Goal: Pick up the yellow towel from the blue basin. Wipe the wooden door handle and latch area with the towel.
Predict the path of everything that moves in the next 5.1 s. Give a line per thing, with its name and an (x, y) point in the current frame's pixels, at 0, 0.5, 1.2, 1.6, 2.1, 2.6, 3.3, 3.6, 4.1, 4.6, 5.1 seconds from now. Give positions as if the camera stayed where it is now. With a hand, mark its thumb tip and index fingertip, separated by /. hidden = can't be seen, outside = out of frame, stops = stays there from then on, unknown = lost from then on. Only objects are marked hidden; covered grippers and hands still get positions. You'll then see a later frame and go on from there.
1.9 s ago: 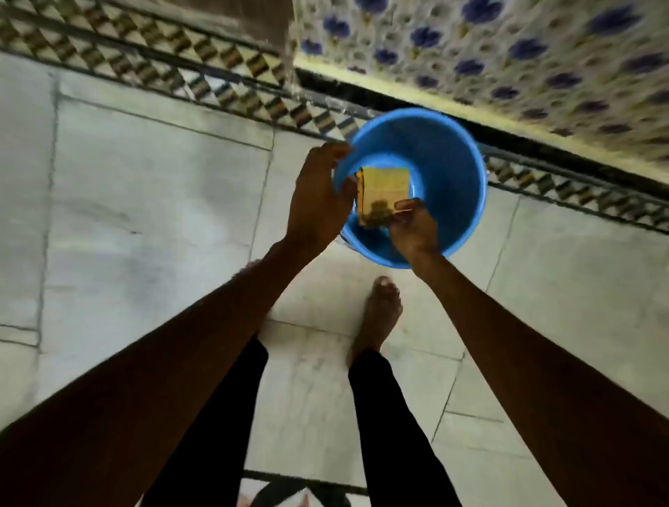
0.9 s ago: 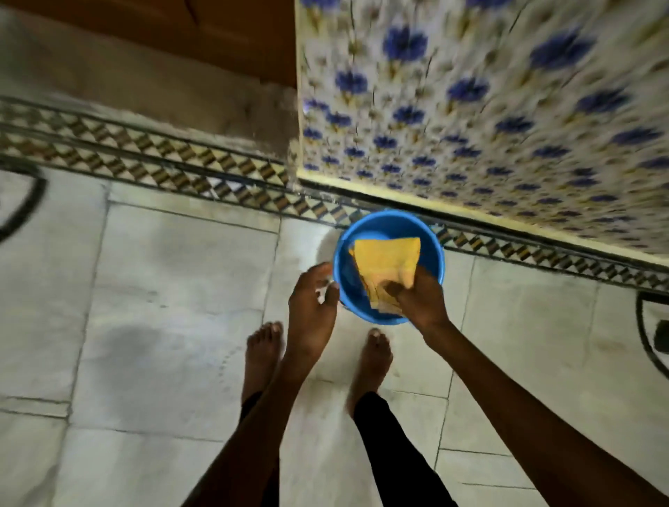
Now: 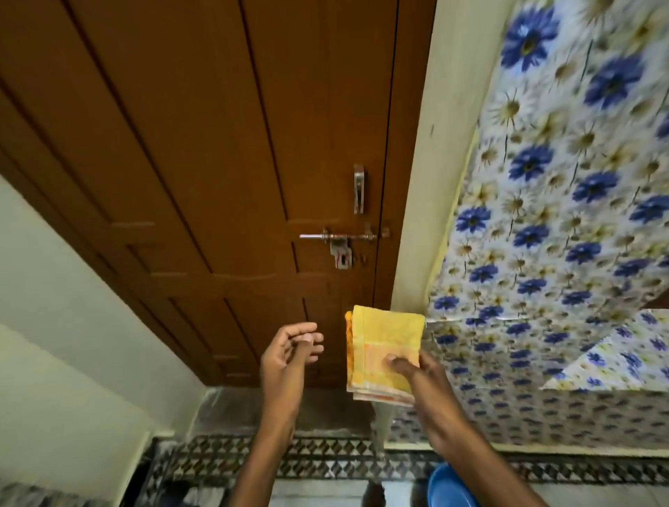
yellow towel: (384, 352) (385, 232) (356, 208) (360, 192) (357, 206) (358, 182) (358, 200) (360, 188) (365, 233) (351, 213) (361, 219)
left hand: (309, 336)/(317, 327) (305, 220)/(310, 212) (325, 154)/(322, 118) stops
right hand: (390, 360)/(388, 341) (381, 236)/(396, 222) (335, 222)/(357, 198) (351, 214)/(358, 179) (349, 219)/(359, 198) (347, 193)/(364, 165) (351, 217)/(361, 184) (353, 202)/(361, 173) (369, 248)/(371, 217) (343, 207)/(367, 195) (361, 212)/(372, 200)

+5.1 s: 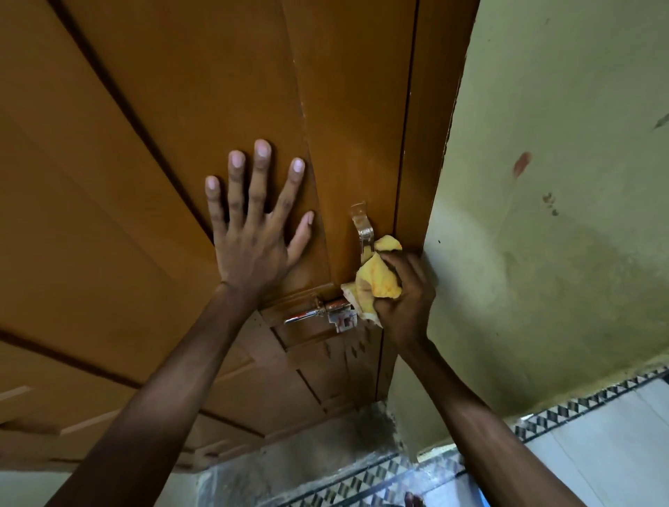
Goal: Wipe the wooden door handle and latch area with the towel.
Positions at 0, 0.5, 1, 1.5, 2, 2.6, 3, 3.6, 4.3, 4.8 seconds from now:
yellow towel: (374, 281) (370, 283) (373, 281) (389, 277) (380, 281) (378, 273) (364, 284) (370, 282) (397, 320) (378, 326)
right hand: (375, 274)/(383, 252) (358, 278)/(375, 256) (363, 273)/(378, 259) (392, 257)/(402, 232) (368, 274)/(372, 244) (362, 258)/(375, 232) (353, 293)/(377, 261) (358, 293)/(378, 262) (405, 314)/(406, 293) (387, 325)/(388, 298)

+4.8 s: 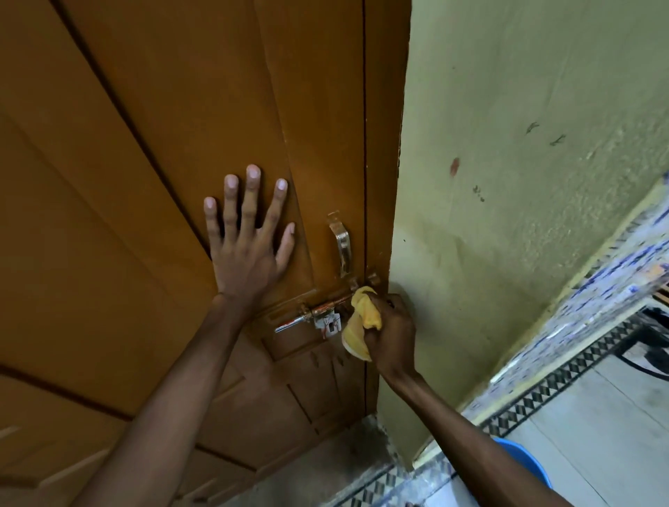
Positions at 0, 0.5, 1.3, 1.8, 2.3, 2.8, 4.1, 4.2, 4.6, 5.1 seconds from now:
yellow towel: (361, 322) (344, 314) (335, 319) (329, 322) (315, 328) (322, 327) (334, 337) (341, 333) (331, 339) (325, 326)
left hand: (289, 222)/(275, 180) (246, 354)/(258, 343) (231, 291)/(217, 257) (238, 286)/(214, 258) stops
right hand: (368, 319)/(366, 296) (346, 316)/(345, 292) (332, 329)/(340, 294) (334, 339)/(330, 299) (318, 342)/(319, 306) (324, 335)/(321, 308) (337, 335)/(337, 309) (349, 331)/(344, 305) (335, 341)/(335, 326) (328, 331)/(331, 296)

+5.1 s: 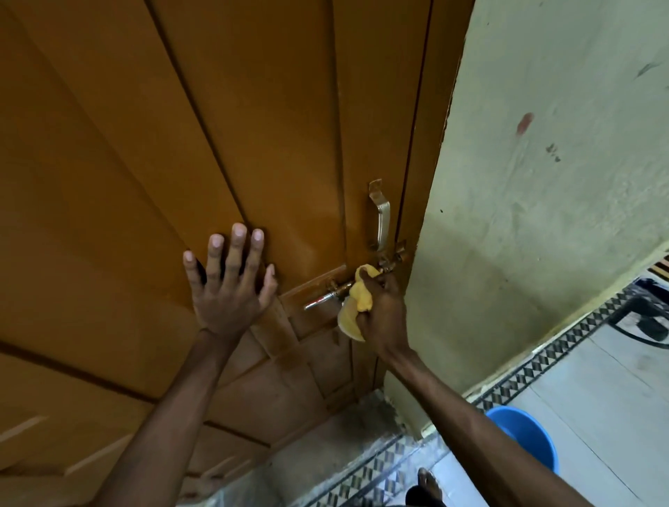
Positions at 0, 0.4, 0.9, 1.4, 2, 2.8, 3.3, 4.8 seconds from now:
yellow towel: (356, 302) (353, 304) (328, 325) (311, 331) (337, 368) (311, 318) (336, 345) (335, 358)
right hand: (360, 307)/(362, 271) (358, 303)/(358, 276) (331, 336)/(331, 289) (314, 333)/(310, 299) (328, 350)/(319, 340) (315, 292)/(309, 283) (325, 320)/(327, 309) (340, 335)/(337, 319)

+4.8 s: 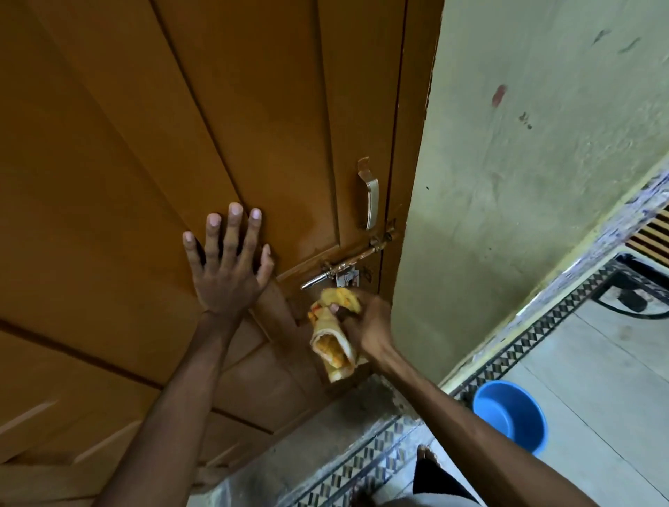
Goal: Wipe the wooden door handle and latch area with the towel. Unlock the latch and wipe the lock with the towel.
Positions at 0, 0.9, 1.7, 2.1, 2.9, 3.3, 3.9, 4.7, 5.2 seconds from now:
yellow towel: (333, 332) (404, 322) (358, 279) (371, 298) (369, 292) (405, 304) (367, 270) (381, 292) (384, 284)
metal slide bolt latch with hasp: (345, 272) (357, 267) (351, 259) (364, 260) (360, 261) (363, 261) (352, 268) (364, 269) (366, 271)
left hand: (263, 242)/(250, 210) (336, 295)/(333, 283) (338, 294)/(349, 288) (343, 285)/(350, 288) (342, 284)/(351, 286) (344, 282)/(351, 287) (345, 290)/(352, 284) (343, 277)/(349, 282) (342, 278)/(348, 281)
right hand: (337, 310)/(333, 296) (409, 307)/(412, 292) (365, 303)/(353, 278) (381, 317)/(365, 289) (376, 302)/(362, 280) (403, 282)/(395, 275) (379, 255)/(377, 240) (379, 301)/(388, 281) (375, 290)/(391, 276)

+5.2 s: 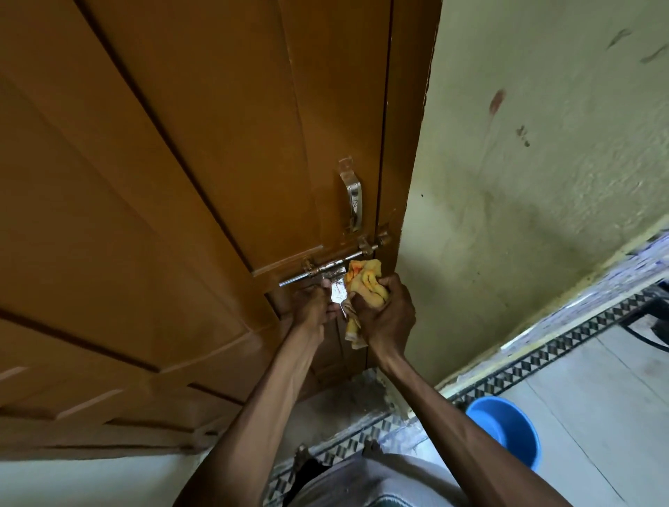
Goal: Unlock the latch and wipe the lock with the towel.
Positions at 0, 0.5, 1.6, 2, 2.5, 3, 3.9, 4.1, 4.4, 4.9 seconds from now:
yellow towel: (365, 293) (378, 300) (355, 308) (352, 317) (399, 310) (394, 309) (366, 311) (368, 312) (367, 301) (364, 303)
right hand: (354, 297)/(373, 285) (369, 298)/(391, 299) (351, 313)/(369, 296) (345, 332)/(365, 314) (391, 294)/(418, 293) (383, 293)/(410, 288) (358, 297)/(363, 281) (360, 300)/(369, 283) (349, 286)/(367, 270) (354, 287)/(359, 270)

